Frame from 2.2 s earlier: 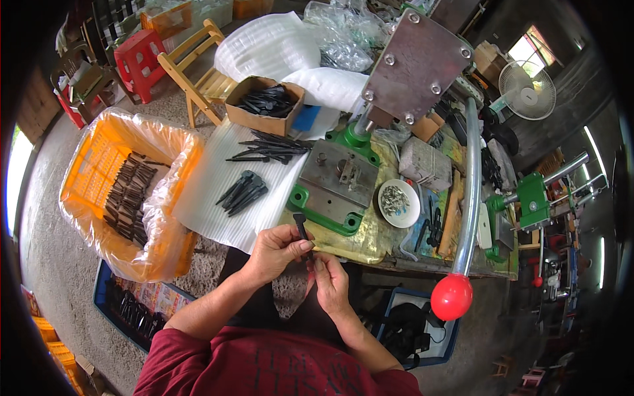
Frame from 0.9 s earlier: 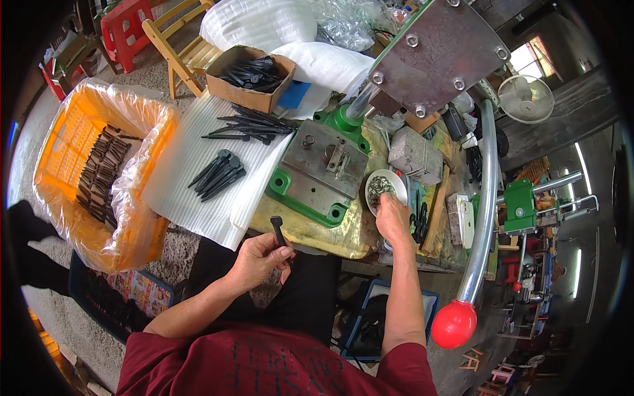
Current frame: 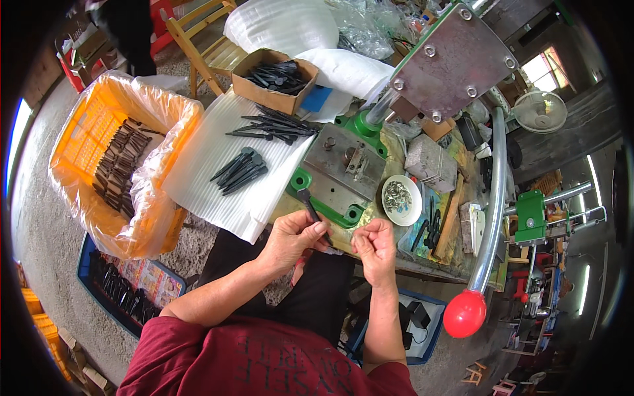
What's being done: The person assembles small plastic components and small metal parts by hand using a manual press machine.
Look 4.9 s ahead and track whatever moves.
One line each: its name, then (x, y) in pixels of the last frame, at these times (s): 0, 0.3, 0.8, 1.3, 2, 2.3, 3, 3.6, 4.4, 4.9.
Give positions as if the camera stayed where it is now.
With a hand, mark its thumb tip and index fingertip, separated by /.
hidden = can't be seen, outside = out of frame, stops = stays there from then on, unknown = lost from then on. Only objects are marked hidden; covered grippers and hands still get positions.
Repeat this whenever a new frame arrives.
black plastic stick with flat end: (313, 214) (313, 214) (311, 217) (313, 214) (347, 136) (348, 138) (362, 139) stops
steel press lever with red ball knob: (495, 218) (495, 218) (495, 218) (495, 218) (495, 218) (495, 218) (494, 206) (529, 207) (485, 203) (508, 196)
small metal part: (354, 237) (336, 244) (334, 246) (335, 239) hidden hidden hidden hidden hidden hidden
left hand: (322, 224)/(326, 227) (319, 221)/(326, 222) (319, 224)/(324, 227) (324, 220)/(331, 217) (351, 140)/(351, 138) (351, 138)/(351, 138) (361, 147)/(356, 141) stops
right hand: (358, 234)/(367, 225) (339, 245)/(349, 234) (338, 245)/(349, 236) (340, 235)/(353, 228) (356, 241)/(361, 239) (354, 243)/(360, 240) (487, 288)/(496, 267) (448, 380)/(447, 327) (403, 310)/(417, 305) (460, 347)/(445, 318)

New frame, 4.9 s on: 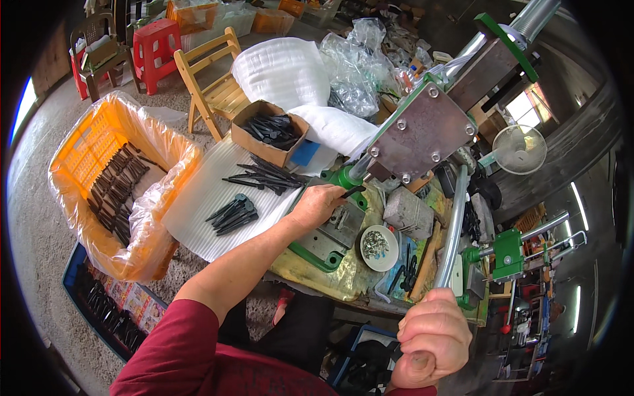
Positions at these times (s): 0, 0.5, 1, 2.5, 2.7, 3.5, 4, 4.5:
black plastic stick with flat end: (346, 195) (347, 194) (350, 194) (231, 206) hidden hidden hidden hidden
black plastic stick with flat end: hidden hidden hidden hidden hidden (266, 240) (295, 290) (288, 304)
steel press lever with red ball knob: (451, 247) (434, 245) (450, 246) (458, 248) (464, 261) stops
left hand: (343, 200)/(341, 193) (344, 200)/(343, 193) (347, 201)/(344, 193) (225, 210)/(220, 205) (237, 184)/(239, 178) (262, 248)/(271, 233) (294, 305)/(292, 298) (288, 313)/(284, 306)
right hand: (417, 362)/(409, 344) (360, 332)/(377, 331) (417, 362)/(406, 343) (447, 367)/(463, 338) (462, 356)/(475, 326) (332, 290)/(338, 275) (312, 293)/(314, 288) (384, 261)/(385, 258)

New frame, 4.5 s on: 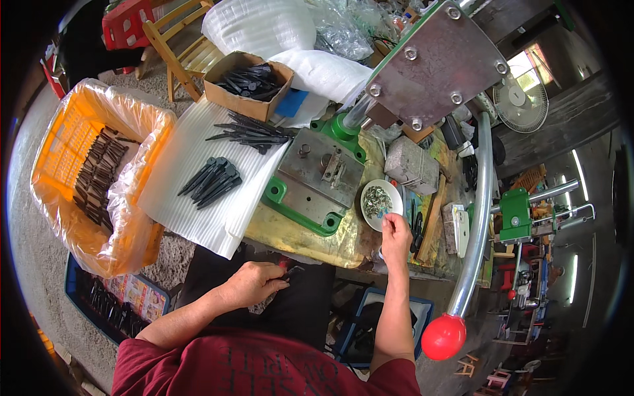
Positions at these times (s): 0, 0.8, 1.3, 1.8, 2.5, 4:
black plastic stick with flat end: (284, 276) (286, 280) (286, 278) (285, 279) (285, 277) (283, 245)
small metal part: hidden hidden hidden hidden (386, 212) (307, 269)
left hand: (285, 286)/(280, 278) (286, 291)/(280, 283) (285, 291)/(280, 283) (285, 291)/(280, 283) (286, 290)/(282, 283) (294, 258)/(301, 256)
right hand: (387, 219)/(388, 216) (384, 214)/(387, 212) (390, 216)/(392, 213) (383, 214)/(386, 212) (389, 214)/(390, 210) (317, 265)/(313, 271)

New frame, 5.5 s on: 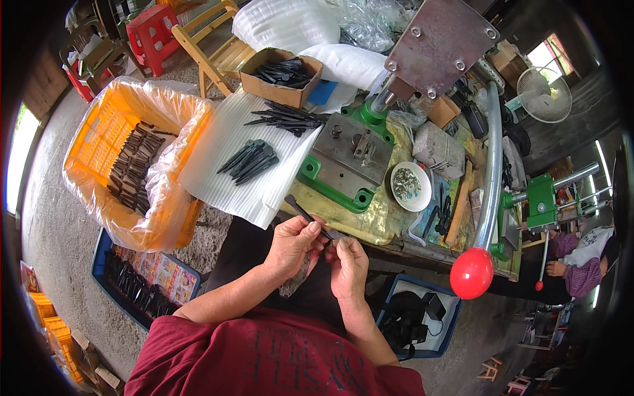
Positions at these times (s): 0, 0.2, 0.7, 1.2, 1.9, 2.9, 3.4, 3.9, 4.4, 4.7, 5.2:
black plastic stick with flat end: (309, 218) (310, 218) (311, 201) (348, 124) (359, 123) (369, 132) (369, 128) (370, 128) (371, 126) (370, 128) (347, 133)
steel press lever with red ball knob: (492, 185) (492, 185) (492, 185) (492, 185) (492, 185) (510, 146) (446, 163) (499, 160) (451, 159) (465, 164) (480, 162)
left hand: (316, 224)/(321, 225) (317, 223)/(324, 224) (322, 208)/(327, 206) (353, 129)/(354, 129) (360, 129)/(359, 126) (366, 139)/(364, 133) (366, 137)/(365, 130) (365, 134)/(364, 128) (367, 135)/(366, 128) (365, 134)/(365, 126) (344, 140)/(341, 133)
right hand: (344, 238)/(338, 241) (341, 239)/(337, 243) (346, 229)/(339, 236) (350, 237)/(343, 241) (356, 239)/(348, 243) (488, 331)/(468, 285) (375, 227)/(385, 228) (448, 277)/(457, 270) (381, 233)/(391, 234) (390, 254)/(404, 254) (423, 286)/(432, 269)

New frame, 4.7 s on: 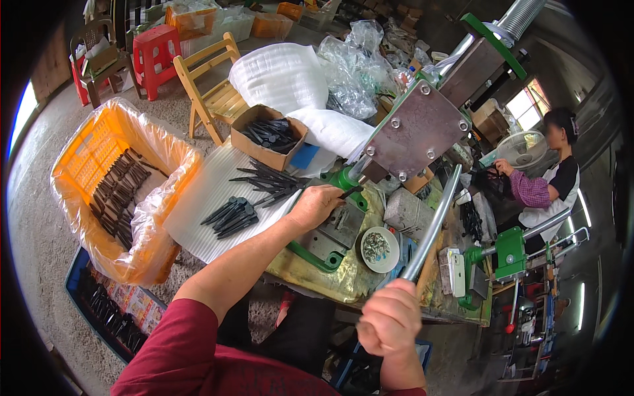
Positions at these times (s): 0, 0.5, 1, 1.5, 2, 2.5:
black plastic stick with flat end: (346, 195) (324, 200) (221, 200) hidden hidden hidden
black plastic stick with flat end: hidden hidden hidden hidden (266, 190) (283, 215)
steel press lever with red ball knob: (427, 241) (437, 244) (449, 248) stops
left hand: (341, 201)/(342, 193) (321, 207)/(319, 199) (219, 209)/(216, 203) (235, 204)/(232, 197) (269, 201)/(265, 194) (270, 225)/(273, 214)
right hand: (355, 315)/(368, 315) (379, 344)/(390, 330) (409, 364)/(429, 334) (441, 357)/(461, 329) (403, 328)/(412, 312) (345, 306)/(348, 300)

